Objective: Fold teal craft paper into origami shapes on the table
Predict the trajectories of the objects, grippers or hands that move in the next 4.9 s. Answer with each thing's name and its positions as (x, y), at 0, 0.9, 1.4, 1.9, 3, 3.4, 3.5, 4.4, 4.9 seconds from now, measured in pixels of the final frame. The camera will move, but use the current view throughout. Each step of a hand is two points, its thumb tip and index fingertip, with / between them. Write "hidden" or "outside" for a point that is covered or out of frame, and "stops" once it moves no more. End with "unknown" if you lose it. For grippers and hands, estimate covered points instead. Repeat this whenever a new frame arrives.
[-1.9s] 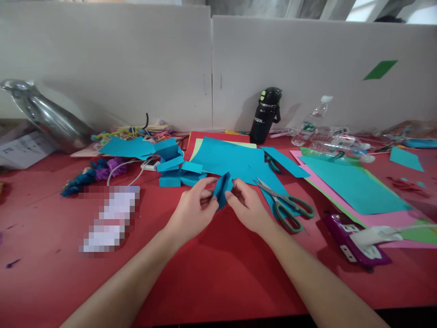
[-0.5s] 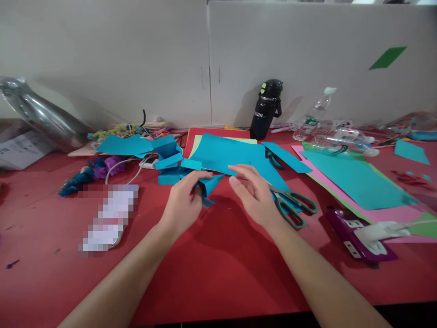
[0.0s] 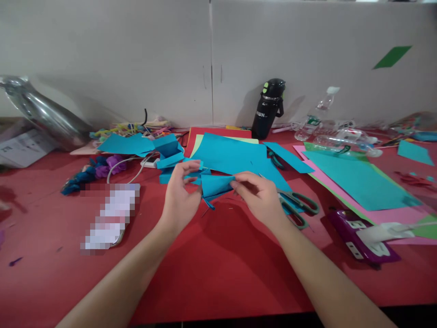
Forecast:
left hand: (204, 184)/(200, 169) (214, 181)/(208, 198) (224, 191)/(217, 200) (223, 188)/(221, 191) (223, 185)/(221, 178) (217, 180)/(219, 190) (221, 183)/(223, 189) (218, 182)/(221, 188) (219, 182)/(220, 188)
right hand: (233, 182)/(230, 185) (228, 191)/(221, 179) (228, 188)/(223, 182) (227, 190)/(221, 184) (228, 189)/(225, 181) (232, 186)/(229, 181) (233, 185)/(230, 180) (237, 183)/(232, 186) (234, 185)/(229, 182)

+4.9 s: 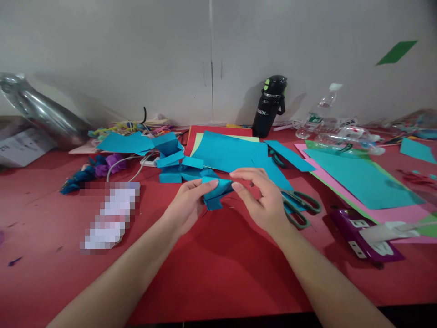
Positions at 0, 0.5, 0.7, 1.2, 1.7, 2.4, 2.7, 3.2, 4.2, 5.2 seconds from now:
folded teal origami piece: (216, 192) (220, 189) (219, 189) (223, 195) (230, 203) (228, 190) (229, 188) (227, 188) (228, 187) (231, 197)
left hand: (220, 181)/(221, 187) (215, 177)/(214, 187) (217, 179)/(210, 181) (223, 188)/(219, 178) (227, 195)/(230, 199) (233, 205)/(222, 168) (229, 202)/(222, 168) (228, 194)/(226, 173) (218, 175)/(224, 175) (228, 189)/(230, 187)
right hand: (235, 184)/(230, 181) (238, 181)/(233, 182) (238, 182)/(232, 182) (237, 184)/(233, 185) (232, 188)/(224, 188) (227, 188)/(223, 181) (250, 180)/(239, 171) (241, 195)/(231, 176) (240, 186)/(231, 163) (236, 186)/(225, 181)

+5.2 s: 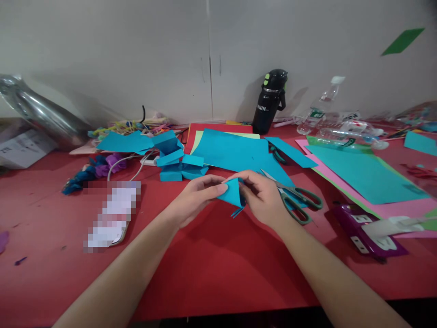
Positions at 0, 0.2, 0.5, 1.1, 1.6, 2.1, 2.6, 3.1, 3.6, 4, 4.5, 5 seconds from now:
folded teal origami piece: (231, 194) (229, 192) (227, 201) (229, 210) (231, 203) (233, 199) (232, 203) (237, 196) (235, 206) (236, 198) (241, 199) (242, 194)
left hand: (228, 186)/(231, 185) (224, 180)/(230, 184) (229, 186)/(231, 193) (230, 204)/(237, 199) (226, 199)/(235, 189) (224, 196)/(236, 190) (221, 196)/(231, 192) (225, 187)/(227, 188) (227, 200)/(227, 204) (215, 197)/(219, 200) (222, 199)/(222, 206) (220, 202)/(228, 193)
right hand: (236, 183)/(225, 179) (236, 184)/(222, 178) (233, 189)/(219, 184) (230, 193)/(218, 196) (234, 187)/(222, 187) (238, 183)/(227, 182) (234, 188)/(230, 187) (241, 182)/(235, 183) (231, 196)/(227, 198) (239, 186)/(238, 191) (241, 185)/(239, 189) (245, 180)/(242, 183)

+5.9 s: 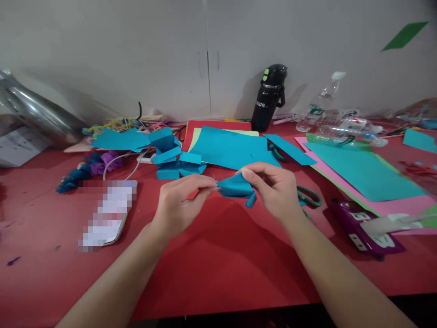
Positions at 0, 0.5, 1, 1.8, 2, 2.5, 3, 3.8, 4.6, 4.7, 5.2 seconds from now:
folded teal origami piece: (237, 187) (236, 191) (231, 193) (224, 190) (223, 192) (224, 190) (223, 197) (225, 199) (226, 193) (226, 195) (222, 203)
left hand: (213, 187)/(217, 190) (211, 189)/(214, 193) (225, 200)/(229, 186) (217, 187)/(219, 184) (218, 188)/(224, 182) (217, 188)/(225, 186) (222, 191)/(223, 182) (224, 193)/(226, 196) (217, 186)/(220, 187) (217, 186)/(221, 188) (220, 189)/(221, 194)
right hand: (244, 172)/(240, 175) (241, 177)/(237, 179) (236, 184)/(232, 184) (233, 187)/(228, 180) (231, 186)/(229, 183) (229, 186)/(227, 183) (227, 190)/(226, 187) (229, 190)/(229, 193) (236, 180)/(236, 184) (234, 180)/(235, 184) (225, 188)/(224, 187)

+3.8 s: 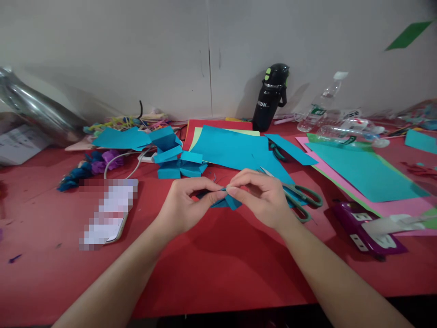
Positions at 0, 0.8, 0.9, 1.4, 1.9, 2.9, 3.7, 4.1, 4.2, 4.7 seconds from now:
folded teal origami piece: (226, 199) (228, 192) (227, 194) (223, 202) (218, 200) (226, 178) (227, 175) (223, 178) stops
left hand: (226, 192)/(227, 195) (218, 185)/(221, 187) (219, 185)/(222, 187) (221, 188)/(222, 193) (220, 185)/(217, 189) (220, 183)/(220, 169) (219, 181)/(221, 183) (221, 182)/(220, 186) (224, 186)/(222, 185) (224, 186)/(222, 187)
right hand: (230, 190)/(230, 193) (237, 179)/(237, 183) (236, 179)/(237, 183) (226, 188)/(225, 186) (223, 193)/(232, 201) (237, 176)/(234, 160) (238, 178)/(232, 157) (235, 181)/(223, 164) (236, 179)/(224, 167) (234, 181)/(229, 176)

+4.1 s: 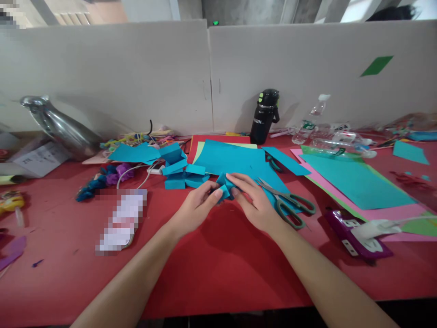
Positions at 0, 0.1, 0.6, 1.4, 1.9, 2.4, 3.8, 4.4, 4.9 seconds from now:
folded teal origami piece: (224, 188) (224, 188) (225, 188) (227, 196) (225, 194) (225, 195) (222, 190) stops
left hand: (222, 191)/(222, 195) (225, 195)/(223, 194) (225, 195)/(223, 196) (224, 198)/(225, 194) (222, 196)/(222, 187) (223, 198)/(223, 189) (216, 193)/(215, 189) (217, 193)/(216, 189) (220, 196)/(223, 191)
right hand: (234, 191)/(224, 176) (235, 189)/(225, 179) (233, 190)/(229, 186) (231, 194)/(238, 189) (234, 191)/(238, 187) (234, 190)/(235, 191) (235, 190)/(237, 187) (235, 189)/(239, 187) (236, 188)/(238, 191)

